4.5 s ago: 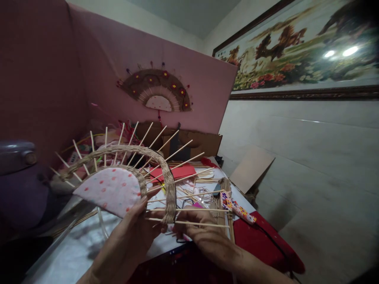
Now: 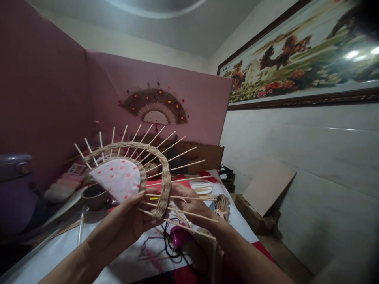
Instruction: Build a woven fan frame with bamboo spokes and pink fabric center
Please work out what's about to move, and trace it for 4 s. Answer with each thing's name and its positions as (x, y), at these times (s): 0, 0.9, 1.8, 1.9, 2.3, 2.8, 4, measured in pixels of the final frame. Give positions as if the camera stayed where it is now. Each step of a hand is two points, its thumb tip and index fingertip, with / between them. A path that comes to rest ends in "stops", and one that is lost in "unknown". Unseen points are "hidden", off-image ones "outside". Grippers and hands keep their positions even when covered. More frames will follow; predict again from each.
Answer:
woven fan frame with bamboo spokes and pink fabric center: (129, 174) (123, 189) (124, 189) (125, 189) (126, 192) (127, 192) (114, 184)
black cord: (173, 241) (166, 246) (169, 241) (169, 241) (167, 240) (169, 238) (176, 225)
left hand: (148, 195)/(160, 190) (146, 211)/(156, 205) (148, 213)/(157, 209) (147, 213)/(156, 208) (146, 212)/(154, 207) (147, 212)/(155, 208) (140, 206)/(148, 203)
right hand: (168, 198)/(160, 200) (161, 213)/(164, 219) (163, 212)/(160, 217) unknown

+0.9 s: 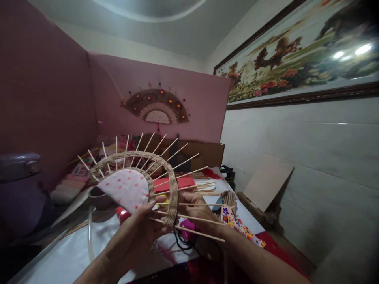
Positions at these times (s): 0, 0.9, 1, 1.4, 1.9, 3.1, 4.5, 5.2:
woven fan frame with bamboo spokes and pink fabric center: (135, 183) (136, 183) (137, 183) (137, 186) (139, 186) (126, 179) (125, 177) (132, 181)
black cord: (181, 235) (182, 232) (181, 232) (180, 231) (182, 229) (188, 216) (179, 224) (180, 228)
left hand: (158, 203)/(167, 197) (160, 206)/(168, 201) (159, 205)/(168, 201) (158, 205)/(165, 200) (159, 205)/(167, 201) (152, 200)/(160, 196) (158, 202)/(166, 197) (160, 203)/(167, 198)

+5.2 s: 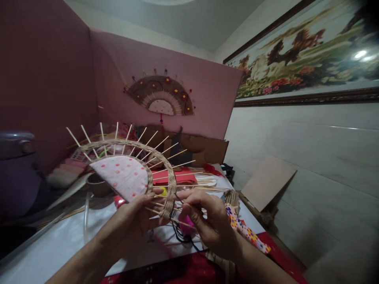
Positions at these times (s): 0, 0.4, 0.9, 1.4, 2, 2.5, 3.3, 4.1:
woven fan frame with bamboo spokes and pink fabric center: (130, 170) (130, 169) (125, 169) (124, 171) (122, 171) (118, 172) stops
black cord: (179, 223) (178, 223) (175, 225) (174, 225) (174, 226) (172, 226) (168, 221) (168, 215)
left hand: (159, 195)/(166, 190) (158, 195)/(167, 190) (157, 195)/(167, 189) (157, 195)/(164, 188) (158, 195)/(165, 189) (155, 192)/(163, 187) (153, 190)/(163, 187) (151, 191)/(160, 185)
right hand: (186, 209)/(182, 212) (185, 211)/(179, 217) (181, 214)/(176, 218) (180, 213)/(177, 220) (181, 213)/(177, 220) (177, 221)/(171, 228) (175, 231)/(168, 228) (173, 234)/(168, 231)

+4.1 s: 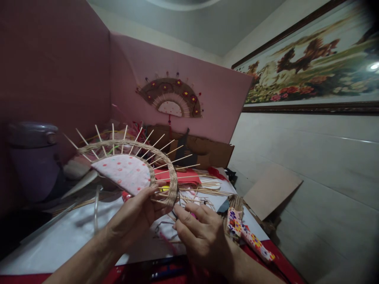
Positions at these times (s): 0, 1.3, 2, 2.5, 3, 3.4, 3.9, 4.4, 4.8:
woven fan frame with bamboo spokes and pink fabric center: (131, 168) (134, 170) (141, 161) (150, 164) (142, 163) (151, 166) (157, 168) (151, 163) (155, 165)
black cord: (176, 211) (195, 212) (204, 188) (194, 185) (202, 186) (191, 199) (197, 200) (203, 193) (212, 190)
left hand: (161, 188)/(169, 182) (167, 190)/(172, 184) (171, 192)/(173, 188) (176, 199)/(181, 191) (171, 194)/(175, 190) (177, 199)/(181, 184) (172, 203)/(177, 193) (167, 200)/(174, 190) (173, 202)/(180, 194)
right hand: (182, 230)/(176, 227) (167, 234)/(168, 239) (221, 184)/(219, 189) (203, 166)/(204, 172) (220, 174)/(219, 178) (194, 184)/(196, 192) (193, 181)/(196, 190) (208, 187)/(210, 193) (227, 186)/(231, 196)

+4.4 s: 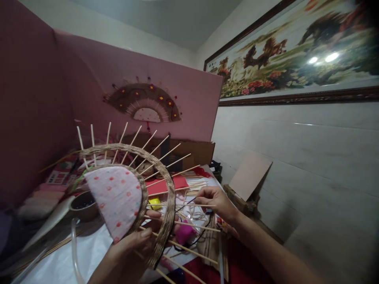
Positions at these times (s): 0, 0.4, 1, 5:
woven fan frame with bamboo spokes and pink fabric center: (130, 192) (136, 192) (139, 190) hidden
black cord: (189, 206) (196, 207) (184, 232) (195, 212)
left hand: (153, 228)/(159, 214) (160, 229)/(166, 217) (159, 229)/(167, 217) unknown
right hand: (193, 199)/(196, 203) (209, 201)/(213, 209) (194, 253)/(187, 256) (181, 190)/(182, 195)

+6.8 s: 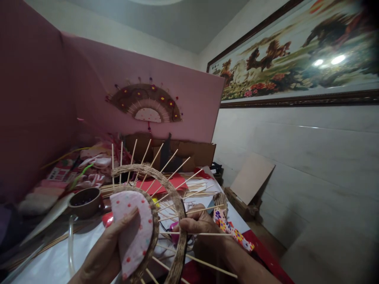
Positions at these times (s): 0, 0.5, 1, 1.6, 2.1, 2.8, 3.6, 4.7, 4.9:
woven fan frame with bamboo spokes and pink fabric center: (148, 222) (145, 222) (149, 224) (153, 227) (154, 227) stops
black cord: (187, 237) (184, 225) (192, 198) (198, 199) (195, 215) (198, 202) (205, 197) (198, 215) (197, 219)
left hand: (143, 217)/(145, 214) (140, 215)/(147, 210) (144, 219)/(150, 221) (148, 223)/(151, 228) (148, 225)/(153, 226) (150, 224)/(156, 221) (151, 226)/(156, 224) (153, 229)/(157, 226) (151, 229)/(155, 224)
right hand: (181, 222)/(174, 232) (184, 212)/(187, 228) (197, 176)/(197, 181) (200, 169)/(204, 171) (178, 199)/(180, 203) (206, 167)/(206, 170) (213, 169)/(213, 172) (185, 182)/(185, 187) (178, 187)/(180, 192)

